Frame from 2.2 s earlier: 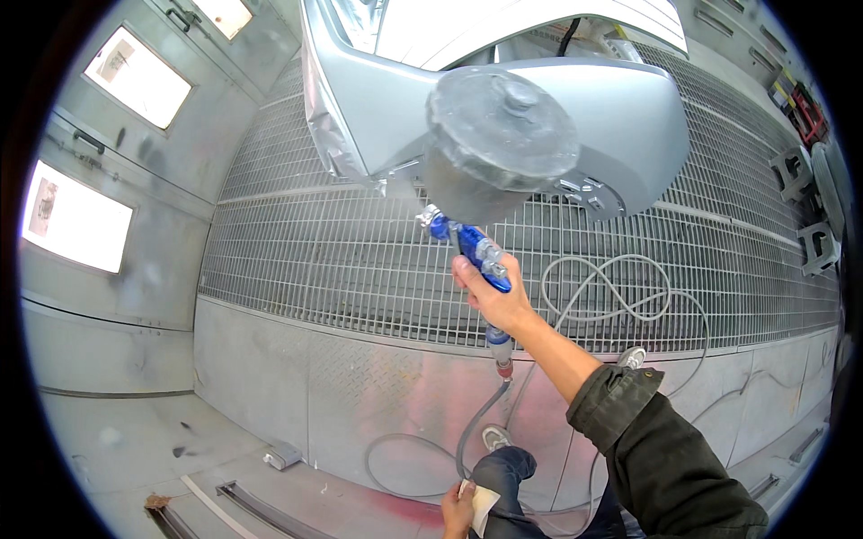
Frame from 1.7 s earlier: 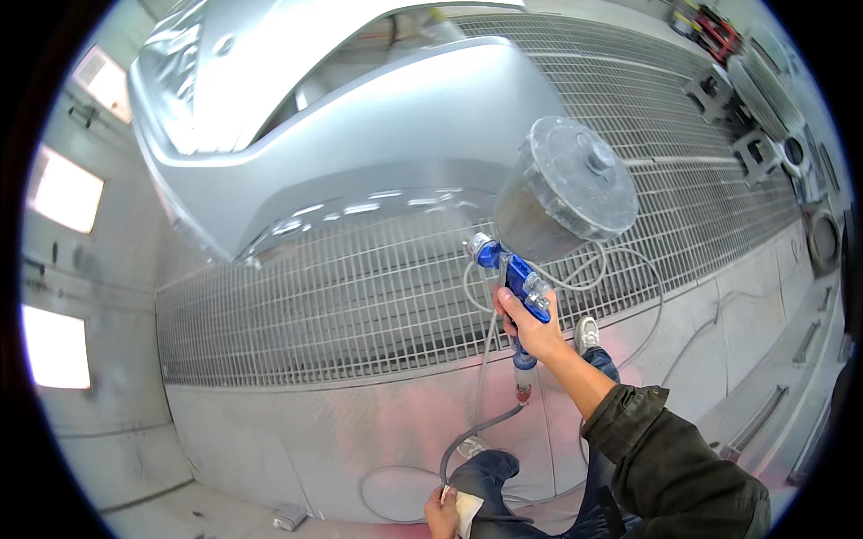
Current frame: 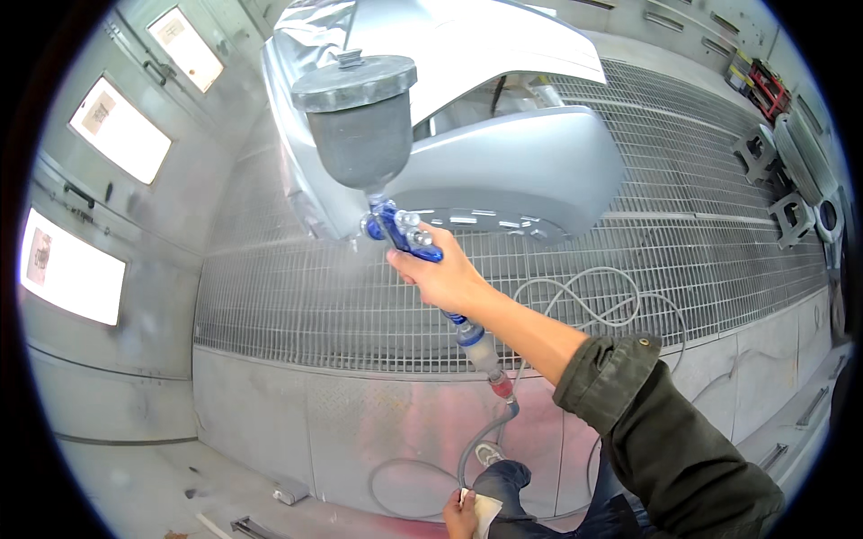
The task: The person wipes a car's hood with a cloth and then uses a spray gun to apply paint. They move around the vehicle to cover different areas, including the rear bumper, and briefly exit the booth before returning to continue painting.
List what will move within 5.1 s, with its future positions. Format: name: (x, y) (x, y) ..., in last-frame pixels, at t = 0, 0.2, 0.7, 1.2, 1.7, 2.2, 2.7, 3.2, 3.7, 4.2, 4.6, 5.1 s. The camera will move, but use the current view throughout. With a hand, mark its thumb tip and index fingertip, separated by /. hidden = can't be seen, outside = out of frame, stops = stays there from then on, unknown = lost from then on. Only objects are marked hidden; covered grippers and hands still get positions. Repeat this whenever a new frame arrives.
blue spray gun with grey cup: (391, 222) (515, 215) (666, 208) (642, 173) (373, 174) (462, 80) (657, 95) (675, 164) (707, 150) (752, 173) (734, 149) (578, 127)
grey air hose: (476, 439) (511, 432) (582, 414) (586, 412) (535, 427) (600, 407) (649, 395) (646, 391) (659, 398) (562, 473) (533, 478) (432, 456)
pale yellow cloth: (485, 512) (498, 503) (549, 479) (552, 479) (534, 501) (578, 488) (612, 474) (618, 462) (602, 464) (437, 506) (404, 497) (333, 486)
left hand: (472, 489)/(463, 484) (488, 481)/(479, 476) (545, 454)/(538, 450) (546, 457)/(538, 453) (512, 479)/(503, 468) (564, 465)/(556, 459) (607, 449)/(600, 443) (614, 437)/(601, 434) (598, 437)/(587, 425) (449, 479)/(450, 460) (416, 477)/(421, 460) (336, 456)/(340, 439)
right hand: (389, 261)/(388, 245) (509, 243)/(513, 242) (660, 225)/(661, 235) (639, 196)/(639, 199) (378, 206)/(385, 211) (465, 104)/(473, 113) (658, 113)/(656, 119) (672, 174)/(672, 180) (716, 166)/(695, 160) (760, 208)/(726, 183) (733, 180)/(698, 163) (565, 150)/(551, 149)

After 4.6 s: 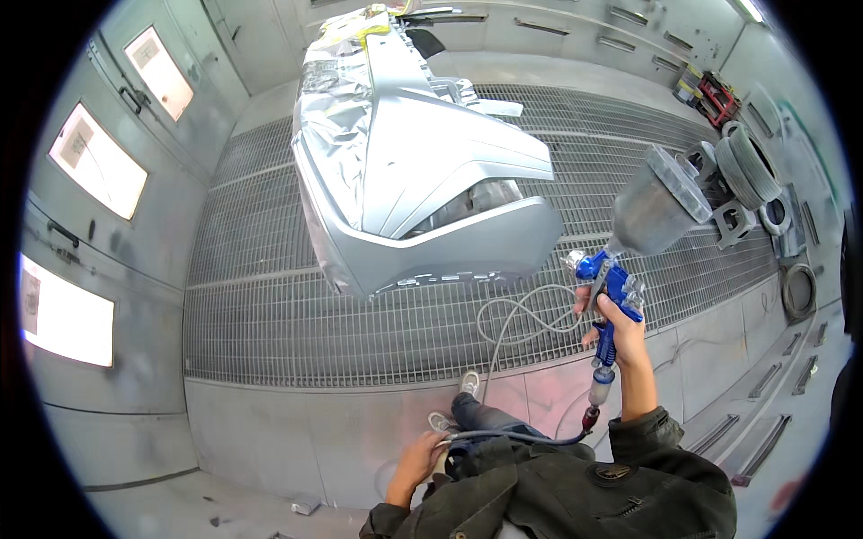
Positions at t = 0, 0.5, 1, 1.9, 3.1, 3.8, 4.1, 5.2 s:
blue spray gun with grey cup: (610, 276) (533, 254) (455, 225) (346, 122) (341, 308) (397, 318) (469, 279) (522, 213)
grey air hose: (515, 435) (454, 430) (397, 432) (314, 401) (235, 360) (264, 386) (358, 427) (460, 393)
pale yellow cloth: (440, 461) (395, 463) (321, 445) (267, 436) (183, 357) (204, 365) hidden hidden
left hand: (445, 446)/(446, 435) (393, 443)/(394, 431) (324, 428)/(325, 418) (264, 413)/(267, 408) (194, 342)/(197, 342) (218, 350)/(221, 348) (289, 401)/(297, 394) (390, 395)/(390, 387)
right hand: (601, 296)/(590, 280) (525, 272)/(517, 263) (448, 237)/(447, 237) (335, 126)/(332, 134) (329, 308)/(325, 309) (378, 329)/(389, 314) (446, 294)/(454, 279) (513, 229)/(522, 212)

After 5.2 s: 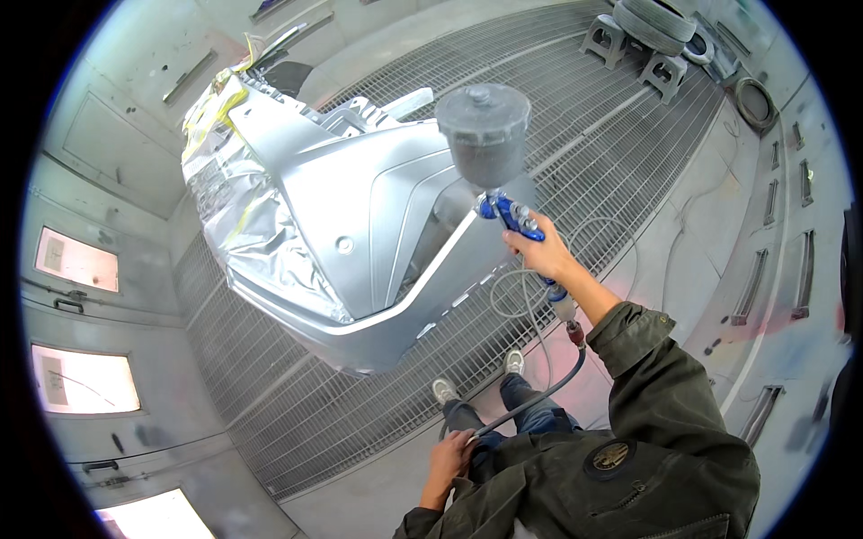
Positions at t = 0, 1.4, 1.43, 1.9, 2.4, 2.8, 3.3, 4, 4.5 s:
blue spray gun with grey cup: (506, 213) (400, 217) (410, 208) (536, 117) (357, 144) (350, 95) (523, 78) (552, 195) (429, 392)
grey air hose: (537, 400) (508, 424) (511, 421) (543, 378) (516, 403) (538, 378) (589, 349) (450, 447) (321, 460)
pale yellow cloth: hidden (434, 473) (437, 470) (435, 462) (434, 452) (457, 435) (426, 458) (392, 481) (274, 470)
left hand: (478, 441)/(473, 432) (439, 452)/(436, 443) (442, 449)/(439, 440) (466, 420)/(462, 409) (437, 432)/(432, 421) (459, 420)/(456, 408) (502, 404)/(499, 391) (392, 463)/(390, 452) (275, 454)/(275, 444)
right hand: (508, 237)/(504, 210) (408, 244)/(418, 250) (416, 235)/(425, 241) (531, 139)/(535, 143) (368, 170)/(374, 173) (360, 113)/(363, 120) (524, 91)/(527, 99) (547, 233)/(531, 206) (407, 413)/(423, 377)

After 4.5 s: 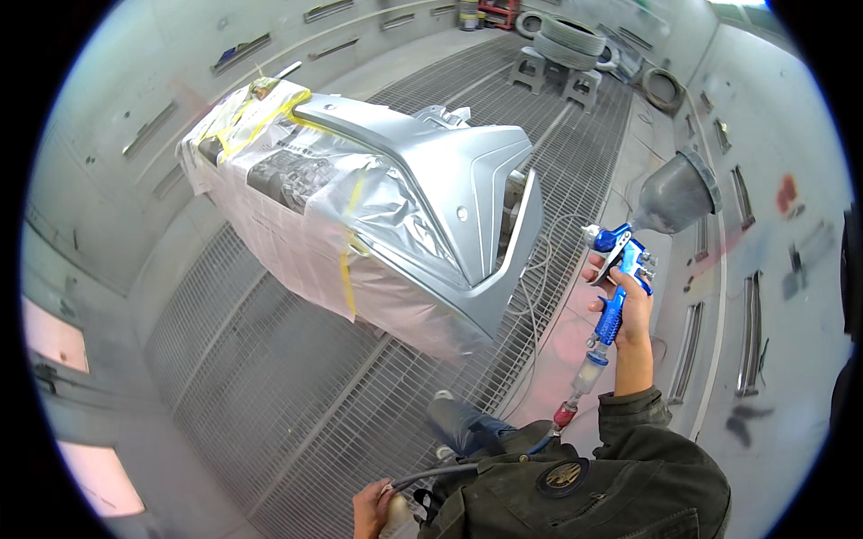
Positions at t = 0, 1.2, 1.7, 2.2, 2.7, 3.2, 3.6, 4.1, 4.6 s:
blue spray gun with grey cup: (622, 248) (275, 113) (289, 109) (382, 177) (462, 277) (488, 369) (625, 521) (696, 501) (757, 347)
grey air hose: (452, 470) (257, 367) (252, 352) (267, 372) (274, 383) (289, 413) (373, 467) (490, 512) (613, 424)
pale yellow cloth: (398, 512) (210, 341) (206, 330) (216, 328) (228, 334) hidden hidden hidden hidden
left hand: (392, 492)/(387, 481) (220, 328)/(227, 324) (216, 318)/(224, 315) (229, 321)/(238, 318) (234, 332)/(243, 331) (257, 358)/(266, 356) (341, 429)/(354, 426) (467, 473)/(478, 471) (593, 398)/(593, 395)
right hand: (615, 271)/(605, 252) (261, 129)/(274, 129) (276, 127)/(281, 133) (363, 194)/(367, 199) (444, 282)/(444, 286) (446, 380)/(482, 362) (593, 537)/(617, 513) (678, 519)/(685, 494) (752, 359)/(745, 348)

